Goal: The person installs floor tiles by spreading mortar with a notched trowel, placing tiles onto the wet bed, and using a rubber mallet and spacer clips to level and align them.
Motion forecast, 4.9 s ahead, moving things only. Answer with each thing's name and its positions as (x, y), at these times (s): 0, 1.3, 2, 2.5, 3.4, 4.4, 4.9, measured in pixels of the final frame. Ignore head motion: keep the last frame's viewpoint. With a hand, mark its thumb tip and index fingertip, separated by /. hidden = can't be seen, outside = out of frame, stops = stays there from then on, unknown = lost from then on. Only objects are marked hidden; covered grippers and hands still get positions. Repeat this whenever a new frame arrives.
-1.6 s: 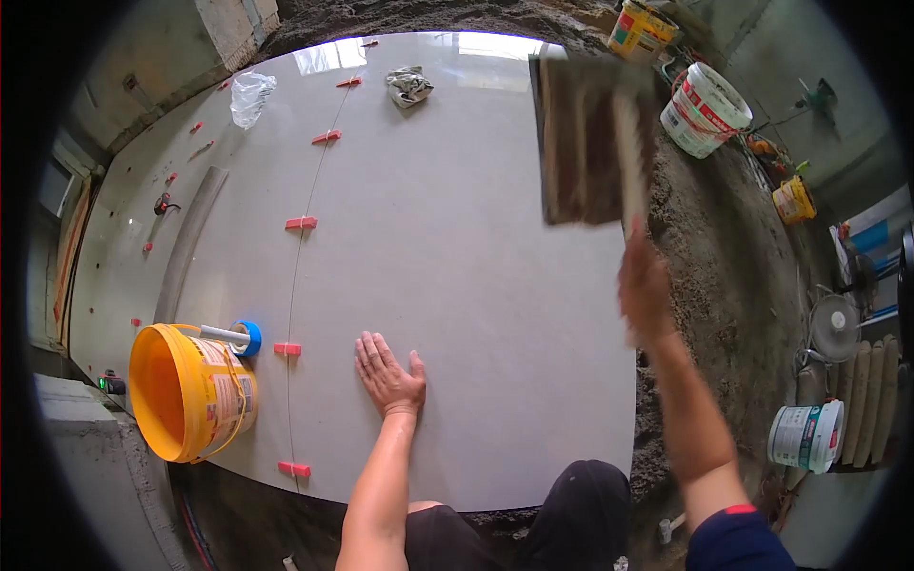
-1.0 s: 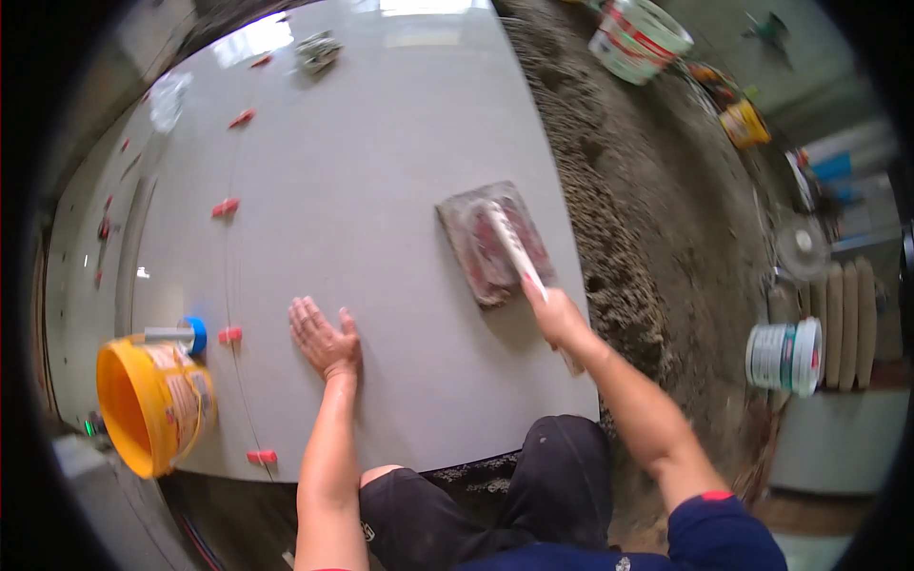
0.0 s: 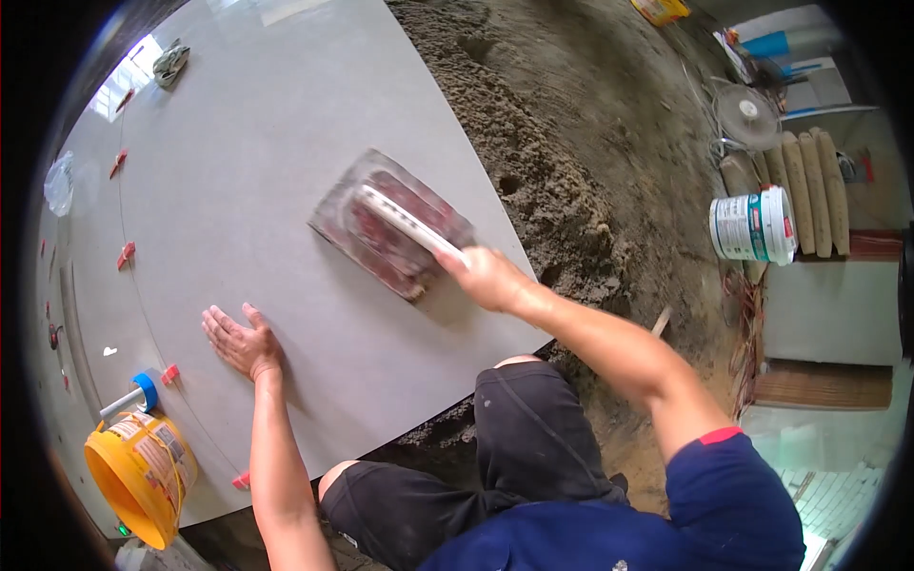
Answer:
rubber tile beater with white handle: (400, 228) (406, 251) (273, 143) hidden (333, 70) (338, 94) (325, 184)
left hand: (238, 314)/(203, 314) (214, 410)/(195, 435) (220, 395)/(191, 413) (218, 402)/(189, 417) (219, 399)/(192, 409) (206, 400)/(183, 411) (203, 398)/(181, 411)
right hand: (428, 256)/(448, 272) (460, 248)/(483, 280) (292, 143)/(320, 169) outside (341, 68)/(358, 99) (411, 73)/(436, 124) (396, 164)/(435, 210)

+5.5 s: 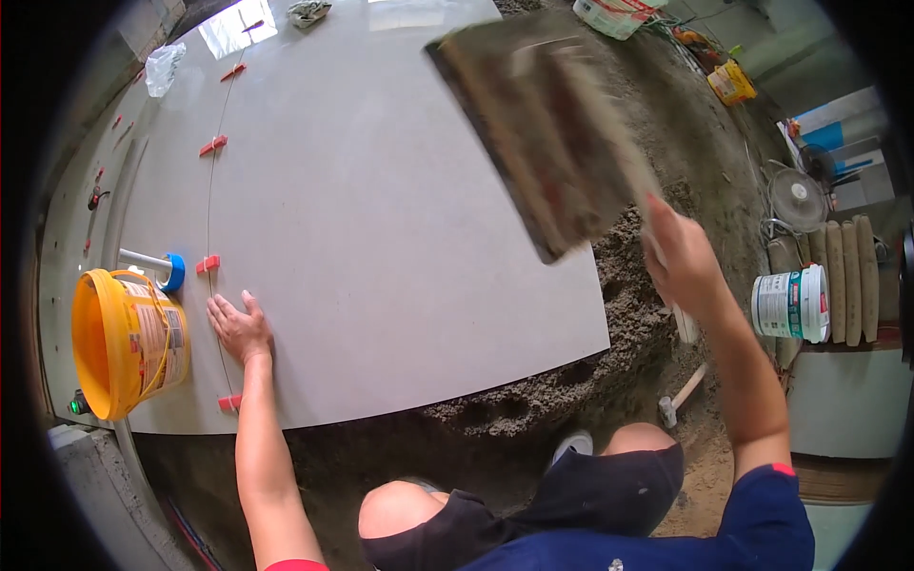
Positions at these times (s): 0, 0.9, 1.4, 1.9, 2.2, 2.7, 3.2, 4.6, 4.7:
rubber tile beater with white handle: (557, 140) (461, 206) (446, 237) (451, 260) (369, 430) (365, 467) (356, 464) (396, 271) (404, 245)
left hand: (243, 294)/(213, 297) (319, 371)/(272, 361) (276, 427)/(247, 430) (280, 432)/(253, 427) (343, 467)/(340, 447) (345, 461)/(354, 441) (341, 464)/(352, 438) (288, 406)/(238, 405) (315, 403)/(255, 401)
right hand: (638, 224)/(641, 251) (516, 207)/(540, 242) (510, 240)/(531, 268) (508, 262)/(532, 284) (446, 417)/(470, 406) (416, 465)/(443, 451) (411, 469)/(439, 454) (470, 272)/(498, 280) (474, 247)/(496, 261)

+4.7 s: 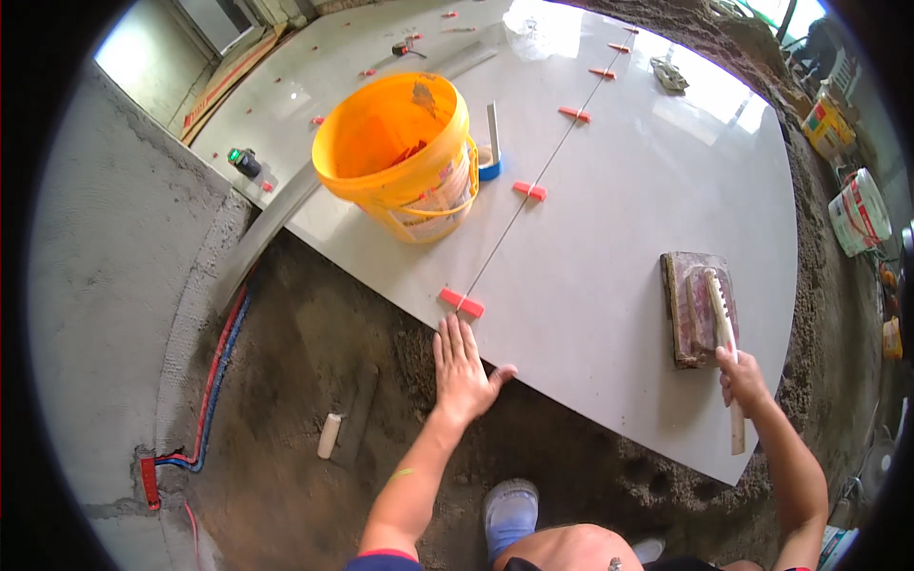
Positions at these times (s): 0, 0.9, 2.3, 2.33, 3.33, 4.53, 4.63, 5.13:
rubber tile beater with white handle: (706, 313) (686, 303) stops
steel ruler gauge on blue round base: (490, 160) (633, 166) (735, 473) (734, 474) (729, 402) stops
left hand: (515, 368)/(459, 321) (649, 165)/(657, 136) (670, 512)/(681, 500) (675, 504)/(686, 491) (673, 481)/(683, 469) (487, 341)/(464, 315) (480, 342)/(444, 312) (511, 393)/(475, 340)
right hand: (721, 348)/(725, 369) (756, 473)/(748, 481) (725, 485)/(723, 486) (726, 484)/(723, 485) (711, 457)/(726, 444) (703, 479)/(719, 465) (704, 479)/(722, 466) (725, 477)/(735, 467)

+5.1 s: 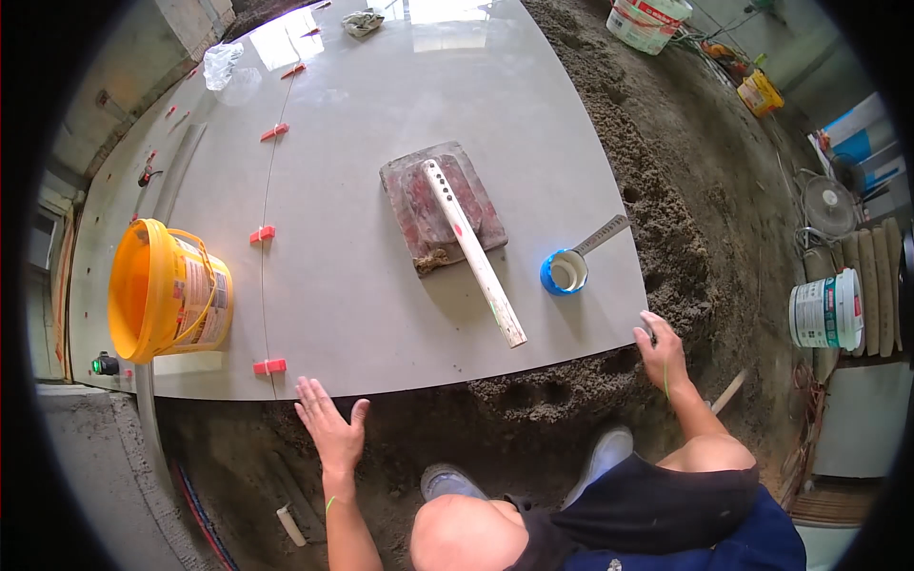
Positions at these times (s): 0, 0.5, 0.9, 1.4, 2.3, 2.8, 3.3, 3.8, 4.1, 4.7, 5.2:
rubber tile beater with white handle: (448, 214) (448, 214) (444, 216) (426, 188) (511, 120) (440, 115) (414, 72) stops
small hammer with wooden handle: (724, 397) (726, 396) (717, 401) (713, 417) (734, 152) (689, 19) outside outside outside outside outside
left hand: (365, 402)/(309, 381) (541, 421)/(518, 367) (461, 344)/(464, 329) (455, 302)/(447, 300) (555, 160)/(558, 162) (534, 162)/(533, 173) (479, 52)/(452, 53) (463, 13)/(446, 3) (450, 7)/outside stops
right hand: (639, 332)/(646, 315) (713, 395)/(729, 387) (688, 416)/(720, 398) (688, 450)/(701, 432) (831, 351)/(831, 356) (702, 20)/(701, 28) outside outside outside outside outside

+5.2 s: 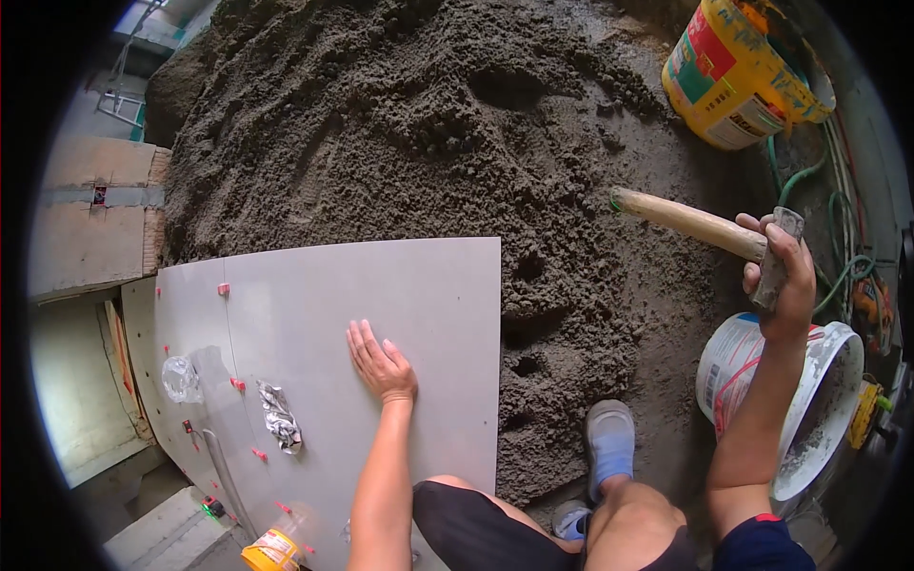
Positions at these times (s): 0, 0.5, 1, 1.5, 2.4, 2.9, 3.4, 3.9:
small hammer with wooden handle: (714, 233) (711, 231) (704, 280) (701, 324) (644, 418) (624, 452) (600, 472) (623, 440)
left hand: (387, 340)/(365, 318) (379, 342)/(358, 320) (374, 342)/(356, 320) (372, 335)/(353, 314) (395, 389)/(364, 373) unknown
right hand: (750, 229)/(737, 226) (738, 226)/(717, 221) (733, 278)/(722, 267) (718, 323)/(707, 315) (671, 427)/(671, 413) (638, 458)/(642, 440) (620, 473)/(619, 460) (646, 440)/(646, 427)

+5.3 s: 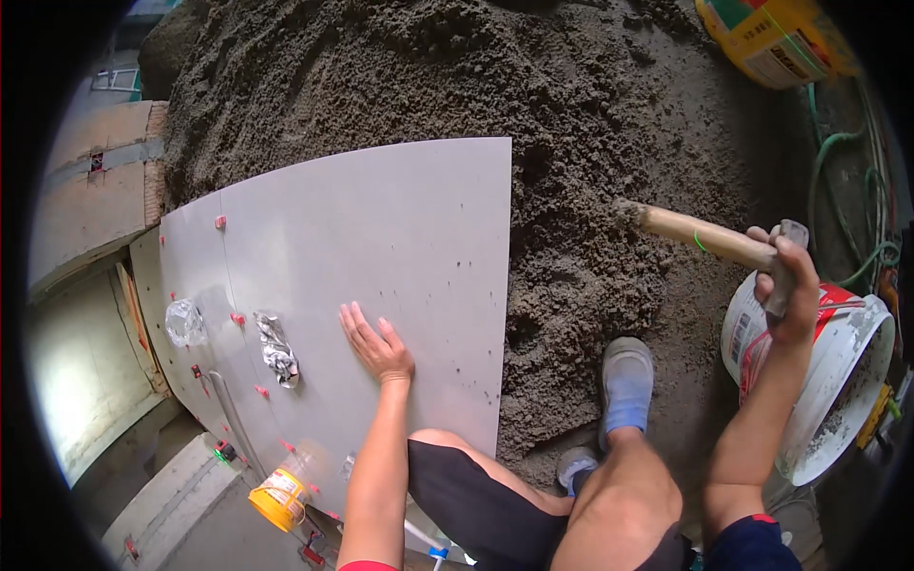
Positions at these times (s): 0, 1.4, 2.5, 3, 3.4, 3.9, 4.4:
steel ruler gauge on blue round base: (438, 554) (438, 554) (438, 554) (449, 541) (452, 547) (304, 447) (481, 205)
small hammer with wooden handle: (721, 243) (594, 317) (711, 225) (738, 237) (758, 247) (745, 294) (725, 319)
left hand: (382, 322)/(354, 303) (498, 219)/(442, 193) (408, 510)/(398, 515) (468, 515)/(451, 533) (468, 522)/(455, 527) (330, 450)/(322, 453) (467, 244)/(471, 248)
right hand: (758, 233)/(730, 231) (624, 308)/(624, 301) (706, 224)/(707, 204) (702, 187)/(704, 166) (770, 240)/(773, 222) (753, 328)/(756, 297) (728, 372)/(734, 339)

